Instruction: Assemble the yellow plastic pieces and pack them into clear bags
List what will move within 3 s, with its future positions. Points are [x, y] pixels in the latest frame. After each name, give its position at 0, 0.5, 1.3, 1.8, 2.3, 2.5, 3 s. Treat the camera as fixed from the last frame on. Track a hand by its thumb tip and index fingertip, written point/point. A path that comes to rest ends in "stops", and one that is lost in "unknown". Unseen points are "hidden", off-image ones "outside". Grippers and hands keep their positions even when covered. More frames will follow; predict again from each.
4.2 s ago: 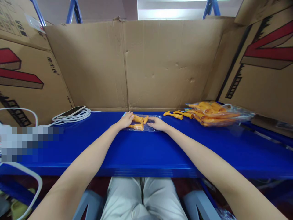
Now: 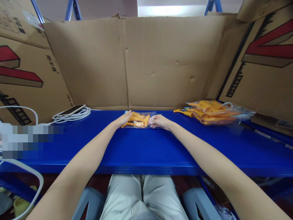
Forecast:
yellow plastic horn-shaped piece: [185, 112] [185, 112] [184, 112] [183, 113] [163, 117] [163, 119] [158, 118]
left hand: [133, 112]/[135, 110] [130, 115]/[131, 111] [127, 116]/[127, 111] [130, 115]/[134, 114] [129, 115]/[130, 112] [131, 113]/[133, 112] [131, 112]/[133, 112]
right hand: [150, 124]/[149, 123] [152, 117]/[151, 117] [180, 116]/[185, 112] [180, 113]/[182, 114] [169, 118]/[165, 115] [168, 119]/[162, 117] [165, 118]/[162, 117]

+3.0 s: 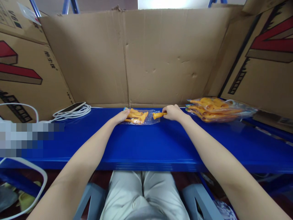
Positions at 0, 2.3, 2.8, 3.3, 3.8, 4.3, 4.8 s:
clear bag of yellow pieces: [141, 117] [143, 119] [141, 119] [142, 119] [142, 119] [140, 117] [144, 122]
yellow plastic horn-shaped piece: [159, 115] [151, 119] [147, 121] hidden hidden hidden hidden
left hand: [131, 109]/[133, 110] [138, 107]/[143, 113] [137, 107]/[142, 113] [139, 111]/[139, 111] [138, 111]/[138, 112] [133, 114]/[135, 111] [135, 111]/[134, 113]
right hand: [165, 115]/[163, 115] [152, 116]/[153, 117] [146, 116]/[149, 118] [148, 117]/[150, 117] [151, 116]/[149, 115] [150, 117]/[152, 118] [161, 112]/[162, 108]

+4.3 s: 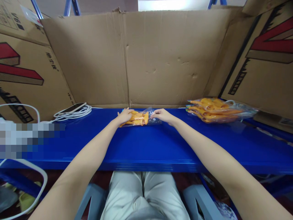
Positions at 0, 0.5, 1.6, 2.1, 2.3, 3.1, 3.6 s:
clear bag of yellow pieces: [141, 118] [145, 123] [147, 129] [146, 130] [146, 129] [144, 132] [149, 115]
left hand: [134, 114]/[136, 112] [135, 111]/[135, 113] [133, 112]/[132, 112] [132, 118]/[134, 116] [129, 117]/[132, 119] [134, 113]/[138, 114] [129, 108]/[133, 105]
right hand: [150, 117]/[153, 118] [162, 112]/[163, 108] [156, 115]/[155, 114] [158, 118]/[156, 116] [161, 118]/[158, 118] [153, 120]/[152, 121] [159, 107]/[157, 109]

